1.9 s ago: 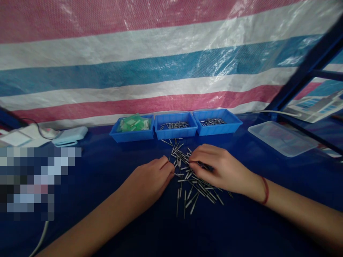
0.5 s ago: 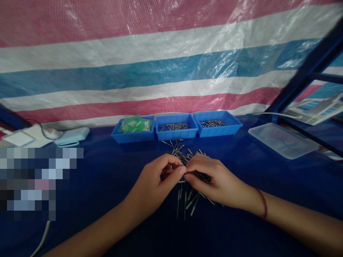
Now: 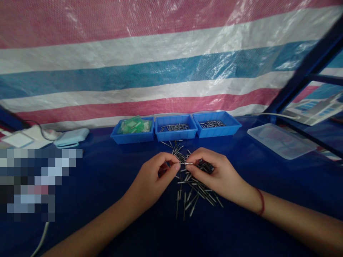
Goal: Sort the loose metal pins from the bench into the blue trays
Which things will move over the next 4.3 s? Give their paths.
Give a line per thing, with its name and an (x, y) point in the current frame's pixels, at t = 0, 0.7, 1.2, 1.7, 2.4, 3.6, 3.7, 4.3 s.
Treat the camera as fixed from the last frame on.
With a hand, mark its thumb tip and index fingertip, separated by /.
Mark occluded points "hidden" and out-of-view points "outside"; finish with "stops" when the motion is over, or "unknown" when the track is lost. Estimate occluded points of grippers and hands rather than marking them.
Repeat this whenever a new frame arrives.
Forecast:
left hand: (178, 165)/(178, 167) (175, 167)/(176, 159) (174, 180)/(180, 170) (175, 172)/(181, 166) (182, 172)/(183, 169) (181, 173)/(182, 180) (180, 173)/(183, 174) (169, 174)/(171, 172)
right hand: (189, 166)/(188, 167) (217, 123)/(219, 119) (198, 149)/(194, 145) (190, 172)/(184, 166) (187, 173)/(183, 172) (191, 176)/(190, 176) (192, 172)/(192, 172) (210, 131)/(212, 125)

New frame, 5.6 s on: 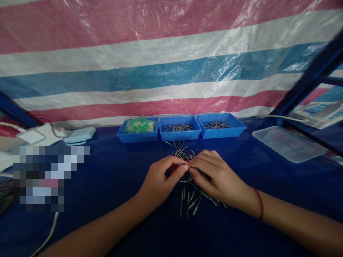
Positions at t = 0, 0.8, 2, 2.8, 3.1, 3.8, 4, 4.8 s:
thin metal pin: hidden hidden hidden (174, 165) (181, 163) (188, 164) stops
left hand: (184, 167)/(186, 168) (183, 166)/(186, 165) (177, 159)/(178, 162) (168, 163)/(172, 158) (176, 165)/(181, 163) (184, 165)/(185, 164) stops
right hand: (191, 171)/(186, 171) (191, 169)/(188, 170) (215, 131)/(217, 126) (199, 156)/(197, 154) (191, 170)/(189, 163) (192, 167)/(191, 174) (191, 169)/(190, 177) (190, 172)/(187, 176)

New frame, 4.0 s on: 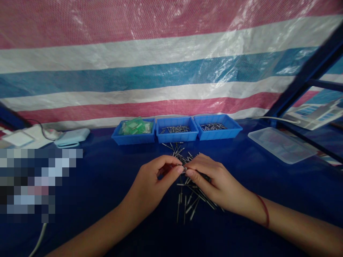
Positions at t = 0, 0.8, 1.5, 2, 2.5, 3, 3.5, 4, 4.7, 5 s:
left hand: (181, 169)/(182, 168) (180, 169)/(181, 168) (179, 169)/(181, 171) (173, 171)/(174, 167) (178, 170)/(182, 170) (181, 167)/(182, 164) (182, 169)/(185, 169) (179, 167)/(182, 165) (174, 176)/(185, 174) (181, 187)/(183, 184)
right hand: (188, 172)/(187, 180) (187, 175)/(184, 180) (190, 175)/(187, 174) (218, 126)/(220, 123) (189, 173)/(183, 169) (187, 171)/(184, 177) (187, 174)/(184, 179) (191, 167)/(188, 165) (223, 125)/(223, 122) (212, 138)/(210, 137)

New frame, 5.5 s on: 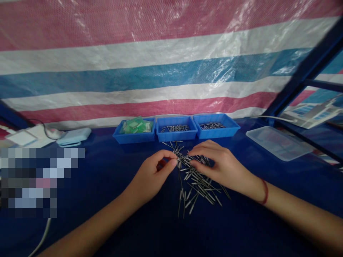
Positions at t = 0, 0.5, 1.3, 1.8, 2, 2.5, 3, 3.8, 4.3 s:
thin metal pin: (179, 159) (186, 164) (187, 165) (184, 163) (181, 163) hidden hidden hidden hidden
thin metal pin: hidden hidden hidden hidden hidden hidden (183, 184) (184, 165) (188, 165)
left hand: (176, 161)/(178, 161) (186, 167)/(186, 170) (189, 169)/(189, 170) (183, 168)/(182, 165) (182, 166)/(179, 164) (194, 212)/(177, 196) (175, 181)/(171, 183) (184, 168)/(181, 179) (187, 169)/(188, 172)
right hand: (194, 163)/(189, 159) (189, 165)/(186, 164) (190, 164)/(189, 164) (190, 163)/(189, 163) (187, 169)/(185, 172) (220, 124)/(220, 126) (206, 142)/(204, 141) (192, 162)/(188, 163) (192, 164)/(191, 164)

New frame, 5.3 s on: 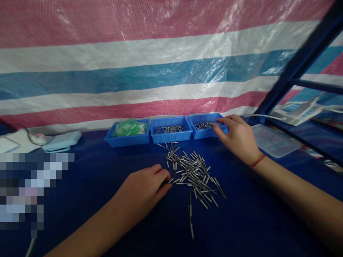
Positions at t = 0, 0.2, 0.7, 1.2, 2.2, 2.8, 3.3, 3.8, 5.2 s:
thin metal pin: (173, 180) (173, 179) (178, 174) (178, 170) (180, 171) (189, 149) hidden hidden hidden
thin metal pin: hidden hidden hidden hidden hidden hidden (174, 179) (180, 170) (182, 164)
left hand: (169, 184)/(169, 184) (167, 180)/(168, 185) (173, 176)/(178, 178) (176, 170)/(177, 172) (175, 169)/(176, 170) (175, 170)/(176, 160) (170, 179)/(168, 181) (177, 172)/(178, 168) (173, 166)/(175, 166)
right hand: (216, 125)/(216, 122) (205, 137)/(201, 133) (181, 179)/(176, 181) (181, 176)/(176, 180) (182, 174)/(179, 178) (195, 153)/(195, 155) (200, 142)/(200, 138) (183, 175)/(181, 176) (187, 169)/(184, 170)

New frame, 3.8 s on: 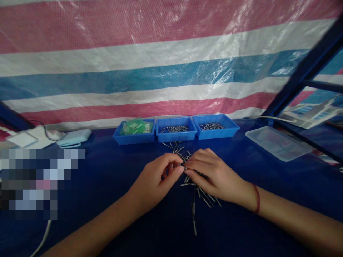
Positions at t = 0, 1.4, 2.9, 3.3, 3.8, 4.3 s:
thin metal pin: (195, 225) (195, 225) hidden hidden (182, 162) (185, 164)
left hand: (181, 170)/(182, 166) (177, 164)/(180, 164) (187, 205)/(191, 207) (178, 169)/(183, 168) (177, 162)/(180, 162) (182, 166)/(185, 168)
right hand: (187, 173)/(185, 174) (192, 167)/(189, 168) (205, 144)/(201, 140) (195, 157)/(191, 156) (190, 165)/(187, 166) (190, 165)/(188, 165)

